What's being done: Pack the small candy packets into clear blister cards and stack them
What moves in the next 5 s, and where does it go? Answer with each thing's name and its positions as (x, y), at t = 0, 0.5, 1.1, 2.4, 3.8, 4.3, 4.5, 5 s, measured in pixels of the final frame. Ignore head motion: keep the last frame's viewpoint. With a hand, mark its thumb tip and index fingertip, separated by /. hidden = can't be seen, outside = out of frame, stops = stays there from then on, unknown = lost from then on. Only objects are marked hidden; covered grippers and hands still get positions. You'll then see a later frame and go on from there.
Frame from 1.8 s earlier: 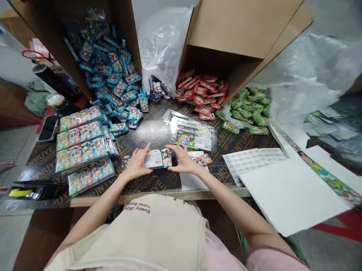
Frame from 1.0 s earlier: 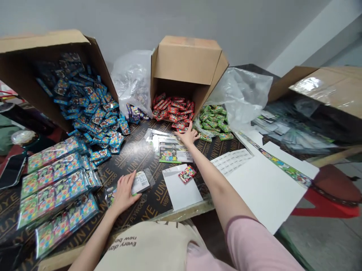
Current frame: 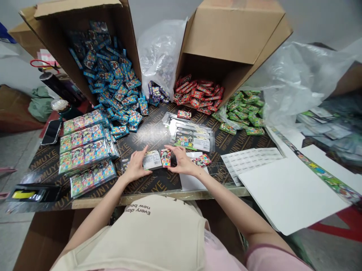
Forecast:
clear blister card with printed insert: (147, 160) (149, 160) (150, 164) (150, 164) (152, 159) (161, 170) stops
green candy packet: hidden hidden (224, 125) (167, 162) hidden hidden hidden hidden
left hand: (152, 171)/(148, 146) (152, 168)/(148, 144) (154, 170)/(152, 151) (152, 175)/(152, 148) (156, 158)/(146, 141) (153, 153)/(154, 151) (154, 154)/(154, 151) (159, 155)/(157, 155)
right hand: (169, 166)/(165, 147) (174, 154)/(174, 137) (220, 125)/(237, 124) (167, 174)/(164, 150) (169, 144)/(172, 126) (168, 146)/(169, 142) (166, 148)/(166, 144) (166, 151)/(167, 151)

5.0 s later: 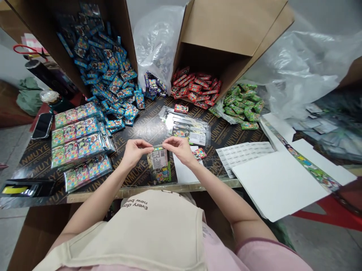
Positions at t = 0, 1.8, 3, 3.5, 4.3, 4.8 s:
clear blister card with printed insert: (160, 163) hidden hidden hidden (161, 175) (159, 172)

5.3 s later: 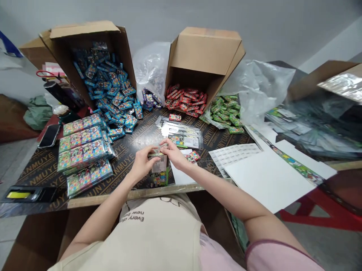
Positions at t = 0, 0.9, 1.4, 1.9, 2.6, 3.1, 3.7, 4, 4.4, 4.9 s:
clear blister card with printed insert: (159, 166) (152, 166) (149, 165) (148, 165) stops
left hand: (157, 156)/(157, 151) (151, 157)/(148, 149) (146, 150)/(144, 149) (144, 148)/(143, 149) (144, 149)/(142, 152) (149, 151)/(146, 153) (147, 158)/(146, 157) (144, 158)/(146, 157) (144, 159)/(145, 159) (142, 159)/(143, 161)
right hand: (159, 148)/(161, 145) (176, 147)/(176, 147) (172, 154)/(171, 154) (172, 154)/(171, 153) (173, 154)/(172, 157) (153, 148)/(157, 143) (154, 154)/(159, 150) (155, 155)/(158, 150) (155, 159)/(153, 155) (156, 157)/(154, 154)

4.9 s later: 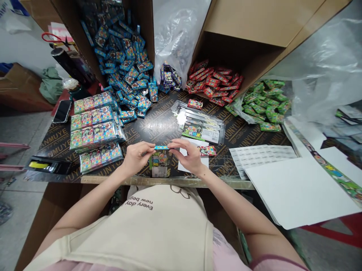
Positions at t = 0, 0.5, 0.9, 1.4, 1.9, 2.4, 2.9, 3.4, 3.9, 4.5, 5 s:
clear blister card with printed insert: (160, 161) (160, 162) (160, 162) (111, 158) (98, 159) stops
small white label sheet: (193, 155) (193, 155) (193, 155) (193, 155) (195, 157) (182, 149) (179, 141) (178, 159) (175, 159) (195, 161) (197, 163)
red candy packet: (208, 151) (208, 151) (208, 151) (208, 151) (208, 151) (208, 151) (210, 153) (213, 154) (215, 156) (203, 154) (203, 154)
clear blister card with printed insert: hidden hidden hidden (200, 133) (200, 133) (200, 133) (200, 133) (200, 133) (200, 133) (199, 130) (199, 123)
left hand: (155, 150)/(156, 152) (158, 151)/(157, 152) (163, 151)/(157, 152) (115, 164)/(114, 154) (146, 154)/(143, 147) (182, 144)/(180, 144) (179, 149)/(172, 136) (175, 148)/(171, 151) (176, 145)/(171, 149) (189, 144)/(186, 136) (173, 137)/(167, 127)
right hand: (171, 150)/(170, 147) (158, 147)/(164, 148) (156, 148)/(163, 146) (199, 132)/(199, 129) (197, 145)/(201, 142) (190, 160)/(192, 149) (195, 150)/(192, 144) (195, 149)/(192, 153) (210, 156)/(219, 143) (200, 138)/(207, 125) (199, 115)/(204, 116)

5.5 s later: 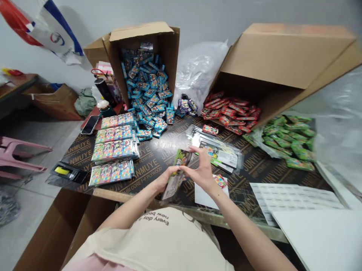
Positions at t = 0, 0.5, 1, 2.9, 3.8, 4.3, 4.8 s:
clear blister card with printed insert: (175, 175) (177, 182) (178, 175) (199, 207) (169, 180) (170, 175) (169, 174)
blue candy packet: hidden hidden hidden hidden hidden (174, 126) (175, 158)
left hand: (178, 168)/(188, 170) (182, 180)/(186, 173) (177, 167)/(173, 173) unknown
right hand: (182, 162)/(190, 149) (181, 178)/(179, 162) (181, 163)/(180, 161) (197, 183)/(197, 181) (161, 140)/(165, 124) (173, 127)/(173, 130) (177, 170)/(180, 148)

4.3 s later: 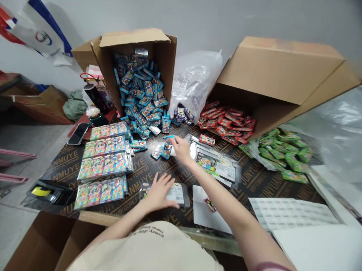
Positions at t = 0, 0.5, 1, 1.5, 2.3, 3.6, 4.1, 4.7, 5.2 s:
clear blister card with printed insert: (165, 194) (164, 196) (165, 192) (165, 187) (166, 183) (164, 193) (167, 187) (166, 181) (160, 185)
blue candy packet: (170, 138) (170, 176) (191, 186) (182, 186) hidden hidden hidden hidden hidden
purple candy packet: hidden hidden hidden hidden (181, 116) (193, 177) (190, 188) (185, 180) hidden
left hand: (178, 202)/(178, 178) (172, 170)/(171, 174) (169, 203)/(170, 175) (166, 198)/(164, 166) (170, 195)/(173, 172) (182, 190)/(177, 176) (170, 197)/(169, 167) (170, 193)/(164, 162) (166, 195)/(168, 169)
right hand: (169, 139)/(168, 141) (173, 191)/(176, 165) (191, 196)/(190, 177) (183, 201)/(189, 174) (179, 122)/(180, 114) (189, 187)/(193, 168) (187, 206)/(189, 177) (192, 193)/(193, 169) (197, 141)/(203, 133)

